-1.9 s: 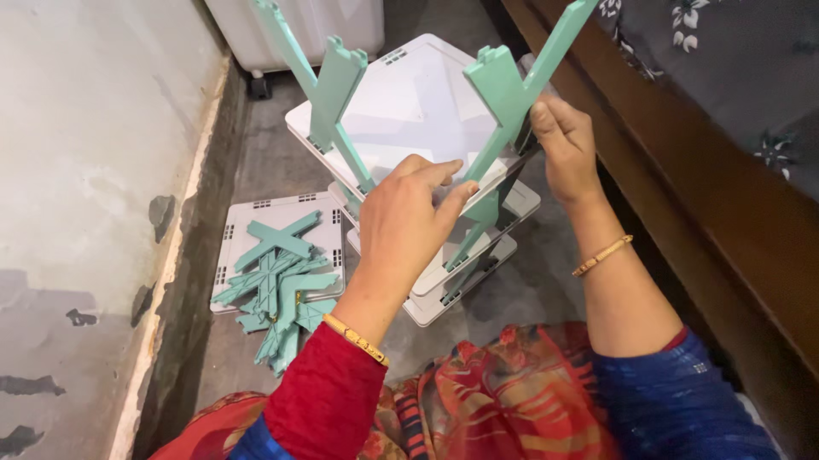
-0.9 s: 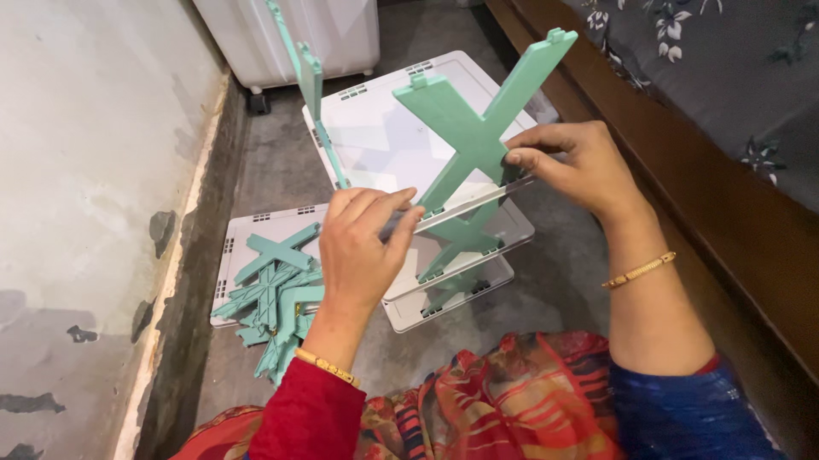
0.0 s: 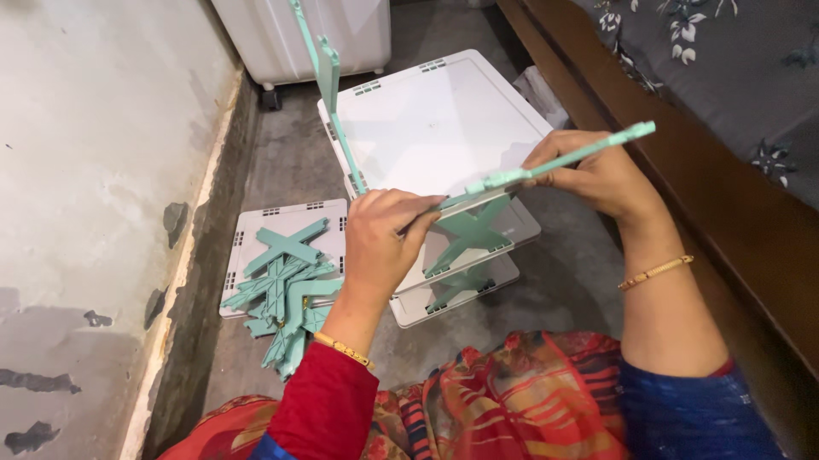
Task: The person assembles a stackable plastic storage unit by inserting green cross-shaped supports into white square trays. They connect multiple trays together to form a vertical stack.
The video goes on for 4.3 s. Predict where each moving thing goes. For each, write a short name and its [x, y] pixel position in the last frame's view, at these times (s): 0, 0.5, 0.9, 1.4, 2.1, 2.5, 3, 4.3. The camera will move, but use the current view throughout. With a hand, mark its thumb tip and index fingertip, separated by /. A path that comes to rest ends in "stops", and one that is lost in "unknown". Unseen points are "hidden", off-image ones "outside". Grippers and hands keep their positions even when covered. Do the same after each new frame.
white tray rack with green supports: [435, 176] [438, 179] [442, 181] [439, 188] [442, 187] [445, 185] [442, 186] [462, 186]
green cross-shaped support: [505, 180] [491, 132] [484, 127] [487, 130] [489, 127] [454, 17] stops
left hand: [440, 214]/[439, 201] [433, 198]/[429, 190] [433, 196]/[430, 195] [367, 159]/[318, 121] [364, 161]/[331, 130] [368, 174]/[337, 164] [401, 194]/[349, 174] [382, 173]/[359, 152]
right hand: [541, 177]/[531, 169] [526, 161]/[520, 153] [522, 162]/[519, 150] [524, 169]/[521, 154] [518, 168]/[515, 152] [566, 144]/[564, 187] [471, 254]/[506, 198] [583, 179]/[574, 183]

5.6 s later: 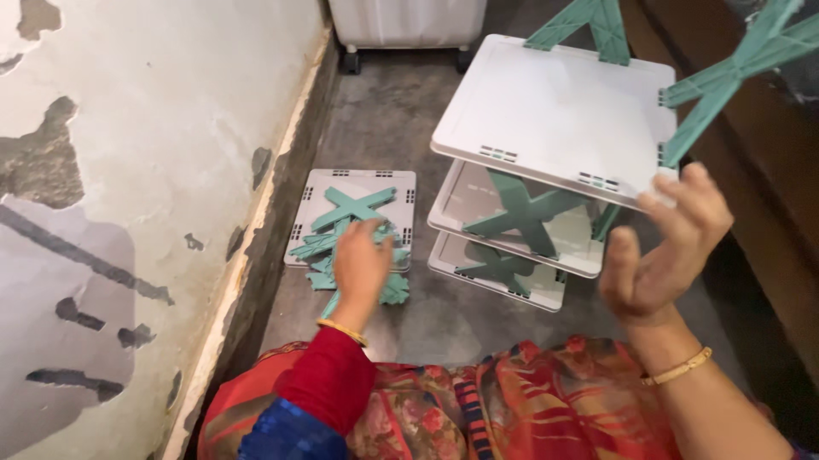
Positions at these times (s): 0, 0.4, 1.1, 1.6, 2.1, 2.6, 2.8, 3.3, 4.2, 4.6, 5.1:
green cross-shaped support: [348, 262] [349, 255] [338, 198] [453, 163] [682, 78] [647, 93] [642, 92] [633, 98] [607, 103] stops
left hand: [389, 238]/[380, 220] [355, 271]/[337, 258] [299, 200]/[294, 213] [367, 203]/[377, 203] [555, 136]/[539, 108] [543, 142]/[539, 119] [540, 140]/[536, 117] [536, 144]/[530, 124] [646, 117]/[588, 83] [638, 121]/[585, 80] [641, 125]/[587, 85]
right hand: [616, 226]/[645, 190] [511, 260]/[515, 244] [507, 261]/[503, 245] [520, 230]/[520, 186] [670, 151]/[674, 116] [651, 157]/[651, 128] [649, 157]/[649, 126] [646, 157]/[645, 132] [634, 184]/[642, 171] stops

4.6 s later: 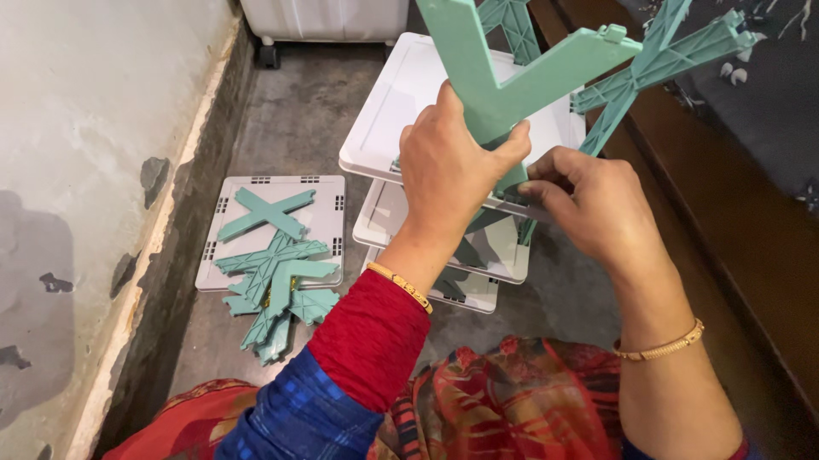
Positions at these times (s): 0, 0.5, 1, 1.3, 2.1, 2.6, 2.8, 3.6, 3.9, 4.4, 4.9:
white tray rack with green supports: [458, 166] [458, 166] [458, 166] [458, 166] [458, 166] [458, 166] [458, 166] [458, 166] [458, 166] [458, 166] [478, 174]
green cross-shaped support: [493, 112] [495, 115] [500, 119] [502, 118] [505, 109] [496, 114] [495, 116] [494, 117] [495, 117] [496, 112] [512, 97]
left hand: [526, 128]/[474, 87] [529, 132]/[476, 92] [527, 136]/[482, 99] [526, 134]/[483, 96] [544, 136]/[491, 93] [533, 137]/[491, 100] [529, 137]/[484, 103] [520, 141]/[476, 109] [522, 142]/[473, 108] [522, 147]/[477, 116] [430, 198]/[400, 173]
right hand: [531, 188]/[536, 175] [531, 190]/[538, 179] [525, 200]/[539, 188] [523, 199]/[542, 187] [524, 176]/[531, 158] [525, 177]/[530, 154] [522, 179]/[530, 156] [517, 179]/[531, 164] [514, 182]/[533, 165] [517, 186]/[525, 164] [521, 163]/[526, 154]

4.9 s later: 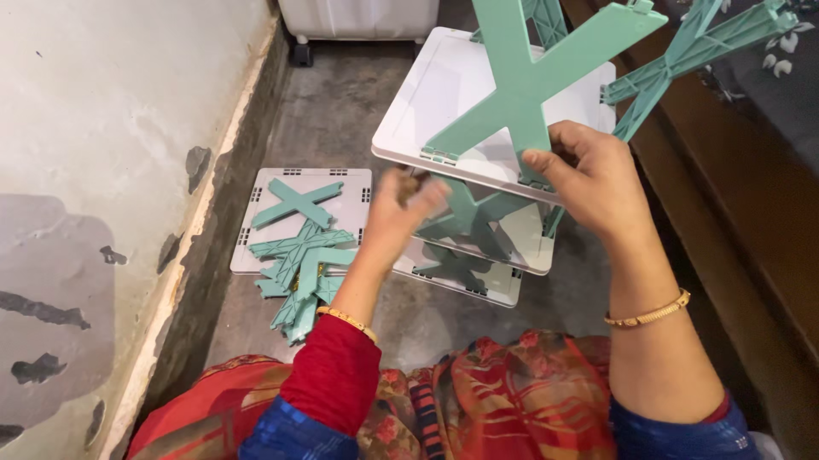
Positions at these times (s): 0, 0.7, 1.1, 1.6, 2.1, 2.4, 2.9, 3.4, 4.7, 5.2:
white tray rack with green supports: [486, 164] [494, 151] [491, 155] [485, 160] [482, 164] [484, 167] [489, 177] [488, 182] [489, 188] [493, 168]
left hand: [442, 187]/[415, 164] [479, 221]/[468, 214] [483, 216]/[466, 197] [463, 266]/[461, 263] [479, 251]/[482, 254] [486, 248]/[490, 255] [484, 252]/[491, 255] [483, 250]/[491, 256] [484, 255]/[497, 257] [481, 258]/[485, 253]
right hand: [528, 154]/[534, 146] [533, 228]/[544, 220] [507, 240]/[511, 229] [509, 246]/[512, 239] [506, 250]/[511, 241] [507, 252]/[516, 248] [508, 257]/[517, 248] [511, 258]/[523, 247] [493, 247]/[513, 241] [489, 245]/[513, 238]

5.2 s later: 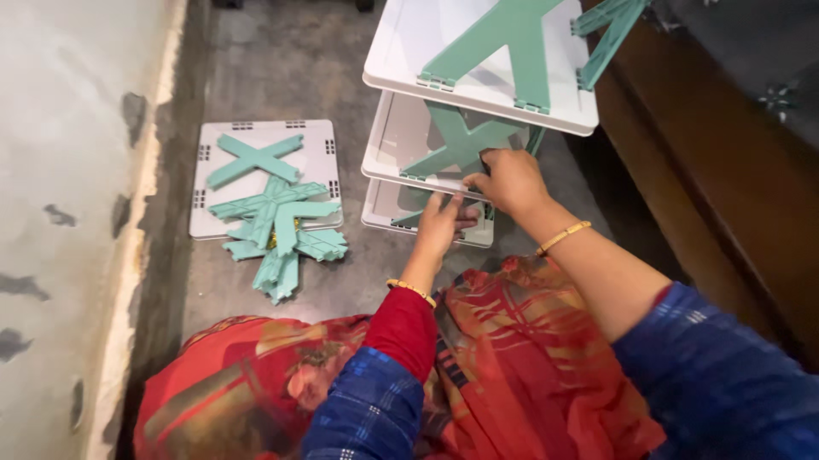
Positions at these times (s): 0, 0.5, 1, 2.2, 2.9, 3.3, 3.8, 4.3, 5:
white tray rack with green supports: [467, 102] [468, 115] [469, 114] [460, 73] [465, 83] [465, 88] [471, 91] [470, 88] [472, 82]
left hand: [458, 196]/[458, 192] [450, 208]/[434, 190] [448, 201]/[421, 186] [458, 154]/[418, 154] [459, 151]/[431, 144] [462, 154]/[432, 146] [462, 153]/[445, 145] [452, 155]/[440, 159] [408, 136]/[403, 148]
right hand: [466, 181]/[488, 173] [469, 186]/[479, 157] [461, 165]/[470, 160] [460, 118]/[454, 118] [461, 114]/[461, 120] [457, 119]/[460, 124] [464, 120]/[465, 124] [465, 115]/[472, 126] [462, 112]/[471, 122]

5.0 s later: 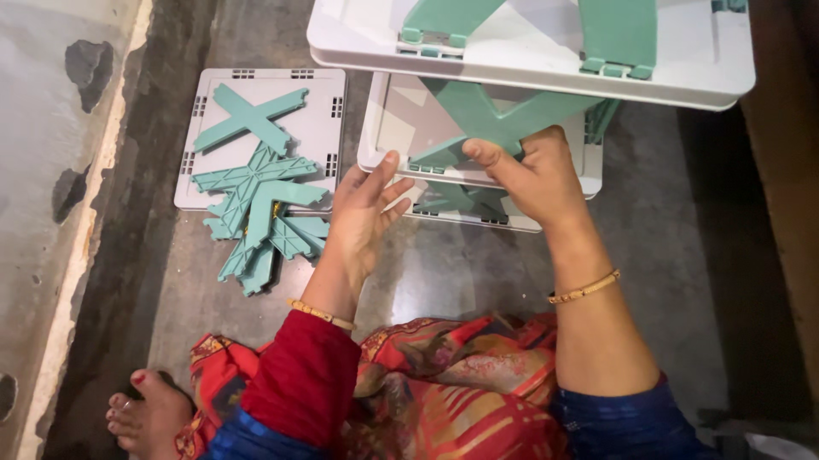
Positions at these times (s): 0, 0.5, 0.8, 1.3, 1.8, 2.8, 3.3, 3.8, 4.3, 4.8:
white tray rack with green supports: [499, 89] [481, 100] [473, 112] [481, 108] [507, 84] [497, 94] [497, 67] [498, 57] [505, 62] [499, 70]
left hand: [391, 158]/[392, 163] [416, 151]/[394, 160] [413, 152]/[390, 158] [413, 148]/[393, 155] [443, 172]/[403, 149] [527, 158]/[501, 143] [533, 133]/[496, 122] [559, 134]/[521, 114] [564, 141]/[544, 113] [569, 145]/[556, 111]
right hand: [467, 145]/[483, 155] [462, 149]/[475, 145] [454, 153]/[464, 144] [452, 141]/[472, 147] [540, 156]/[543, 135] [529, 162]/[536, 147] [660, 104]/[647, 114] [595, 133]/[568, 129] [592, 124]/[573, 118] [587, 124]/[575, 118]

